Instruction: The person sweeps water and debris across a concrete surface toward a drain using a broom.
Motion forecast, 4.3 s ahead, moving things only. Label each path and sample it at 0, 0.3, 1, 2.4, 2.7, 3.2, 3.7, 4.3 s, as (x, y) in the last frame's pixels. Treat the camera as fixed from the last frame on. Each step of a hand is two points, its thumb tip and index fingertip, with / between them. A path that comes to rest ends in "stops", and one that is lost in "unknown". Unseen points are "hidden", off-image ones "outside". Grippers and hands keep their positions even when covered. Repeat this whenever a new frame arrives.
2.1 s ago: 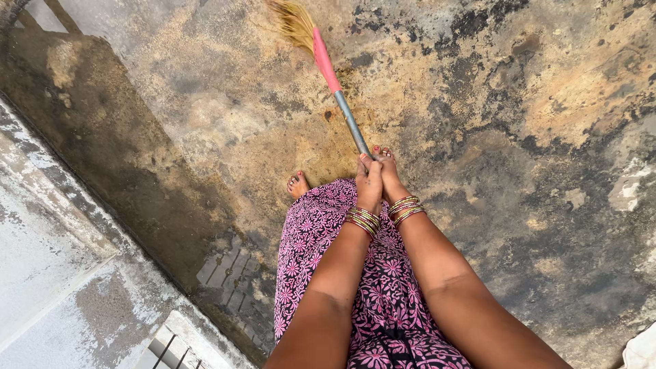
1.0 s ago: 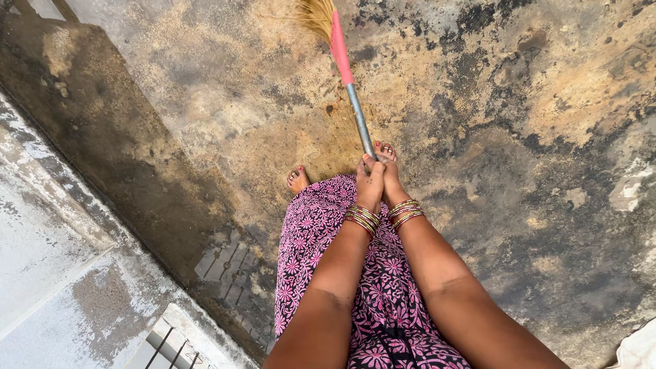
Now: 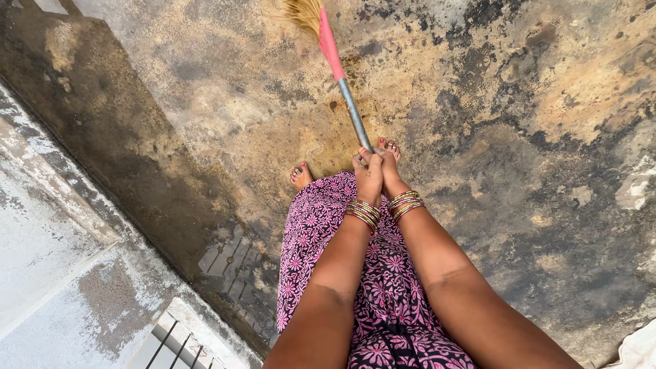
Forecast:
grass broom with pink and silver handle: (338, 74) (415, 65) (308, 82) (505, 77) (584, 97) (565, 42) (533, 90) (472, 71)
left hand: (377, 155)/(369, 152) (406, 158)/(384, 144) (361, 154)/(356, 150) (461, 177)/(447, 156) (529, 164)/(507, 143) (550, 141)/(529, 130) (500, 163)/(492, 162) (443, 156)/(437, 149)
right hand: (365, 148)/(364, 155) (392, 148)/(387, 153) (351, 154)/(350, 158) (451, 159)/(445, 159) (515, 146)/(497, 139) (535, 123)/(525, 129) (491, 152)/(485, 162) (435, 143)/(431, 145)

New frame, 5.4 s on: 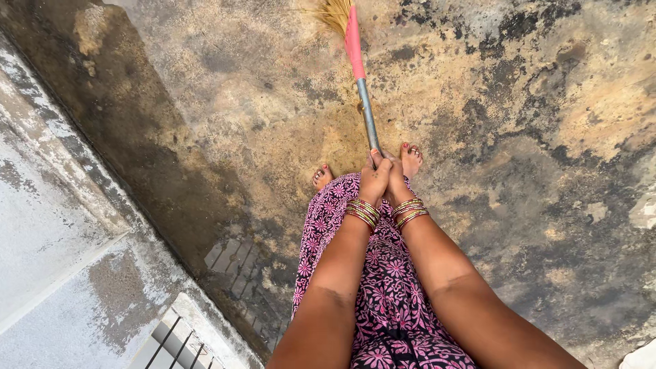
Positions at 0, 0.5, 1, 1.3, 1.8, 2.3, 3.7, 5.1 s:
grass broom with pink and silver handle: (359, 73) (457, 65) (548, 98) (545, 88) (511, 88) (385, 56) (511, 66) (458, 106)
left hand: (386, 160)/(382, 154) (449, 159)/(429, 148) (501, 188)/(492, 180) (499, 165)/(498, 166) (478, 166)/(474, 170) (403, 155)/(412, 153) (486, 155)/(488, 160) (477, 205)/(479, 200)
right hand: (373, 149)/(367, 152) (438, 147)/(430, 149) (487, 172)/(480, 169) (492, 151)/(486, 157) (470, 156)/(465, 162) (396, 151)/(392, 152) (481, 152)/(476, 148) (464, 195)/(463, 181)

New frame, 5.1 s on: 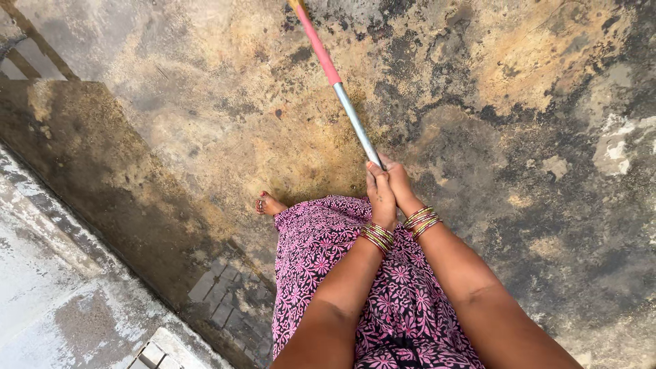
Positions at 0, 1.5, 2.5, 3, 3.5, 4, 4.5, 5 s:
grass broom with pink and silver handle: (333, 78) (288, 225) (355, 226) (415, 128) (442, 100) (417, 197) (460, 103) (395, 149)
left hand: (373, 166)/(385, 163) (341, 276)/(349, 263) (425, 245)/(425, 233) (490, 180)/(470, 179) (521, 177)/(503, 169) (493, 218)/(483, 209) (518, 176)/(496, 171) (469, 214)/(459, 202)
right hand: (375, 162)/(375, 150) (347, 263)/(344, 259) (424, 240)/(415, 230) (479, 179)/(474, 169) (511, 174)/(507, 154) (490, 219)/(480, 214) (507, 173)/(504, 162) (468, 206)/(464, 188)

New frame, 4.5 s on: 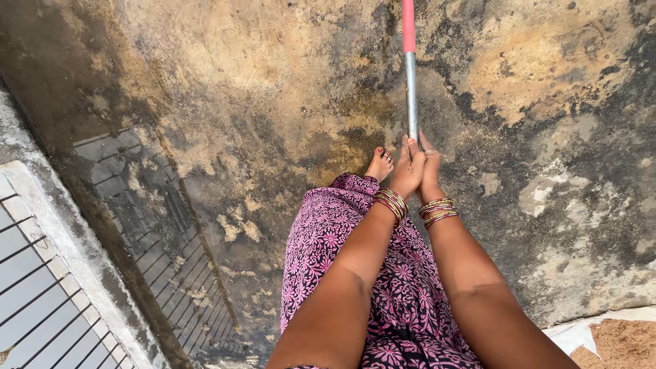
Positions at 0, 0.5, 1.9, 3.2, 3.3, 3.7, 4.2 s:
grass broom with pink and silver handle: (409, 46) (325, 58) (340, 48) (327, 53) (283, 70) (208, 142) (297, 71)
left hand: (416, 145)/(402, 136) (358, 157)/(356, 146) (371, 150)/(377, 140) (342, 156)/(343, 146) (318, 168)/(320, 157) (263, 178)/(273, 169) (325, 144)/(329, 141)
right hand: (409, 141)/(412, 132) (361, 156)/(368, 139) (374, 149)/(384, 129) (346, 154)/(358, 136) (321, 162)/(330, 142) (272, 179)/(272, 167) (330, 143)/(332, 133)

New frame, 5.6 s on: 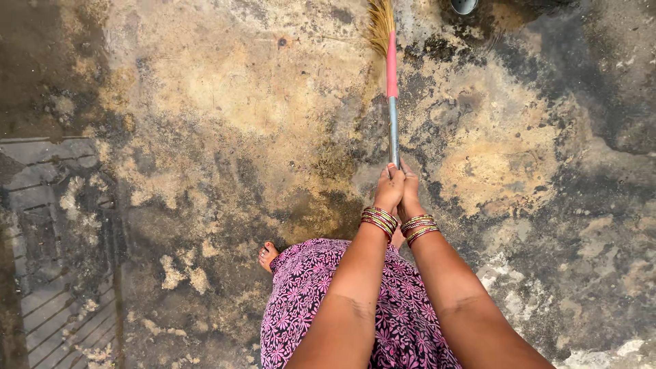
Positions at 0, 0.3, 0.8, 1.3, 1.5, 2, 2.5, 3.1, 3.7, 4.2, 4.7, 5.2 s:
grass broom with pink and silver handle: (393, 90) (456, 88) (550, 161) (535, 102) (548, 125) (502, 97) (506, 160) (460, 120) (404, 123) (250, 194) (336, 144) (412, 120)
left hand: (397, 167)/(393, 168) (454, 180)/(446, 172) (499, 235)/(482, 214) (483, 228)/(468, 211) (482, 234)/(469, 216) (480, 231)/(461, 209) (472, 254)/(442, 236) (448, 260)/(433, 234) (372, 248)/(361, 232) (303, 256)/(308, 246) (368, 258)/(367, 239) (396, 268)/(395, 248)
right hand: (391, 165)/(396, 157) (444, 169)/(440, 165) (516, 209)/(511, 209) (512, 185)/(515, 174) (505, 208)/(509, 197) (483, 162)/(480, 158) (449, 219)/(446, 223) (426, 191)/(424, 193) (381, 186)/(381, 193) (302, 249)/(311, 247) (357, 212)/(365, 197) (414, 194)/(423, 182)

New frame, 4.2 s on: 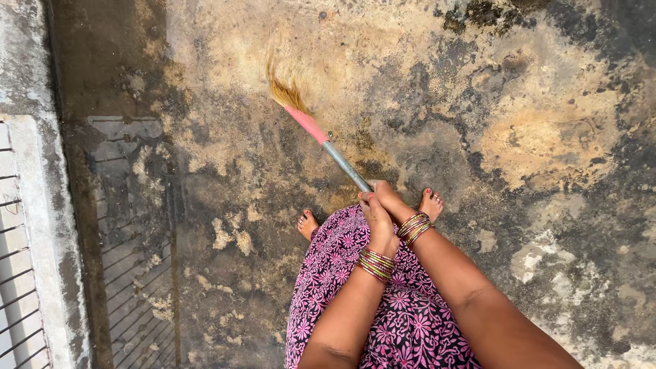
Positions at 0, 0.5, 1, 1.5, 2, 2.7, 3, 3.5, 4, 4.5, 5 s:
grass broom with pink and silver handle: (321, 137) (406, 94) (492, 67) (597, 104) (566, 46) (384, 86) (378, 88) (504, 65) (564, 76) (531, 50) (346, 98)
left hand: (370, 194)/(373, 188) (433, 200)/(431, 186) (464, 208)/(461, 194) (491, 195)/(489, 184) (514, 180)/(508, 169) (418, 177)/(416, 168) (404, 179)/(396, 170) (441, 181)/(429, 170) (447, 177)/(437, 166) (444, 176)/(434, 165) (388, 182)/(379, 180)
right hand: (362, 197)/(370, 198) (421, 164)/(430, 151) (486, 144)/(495, 135) (558, 164)/(557, 161) (546, 129)/(542, 122) (405, 165)/(411, 145) (399, 159)/(402, 139) (501, 144)/(510, 128) (532, 137)/(540, 131) (504, 127)/(518, 117) (374, 172)/(384, 149)

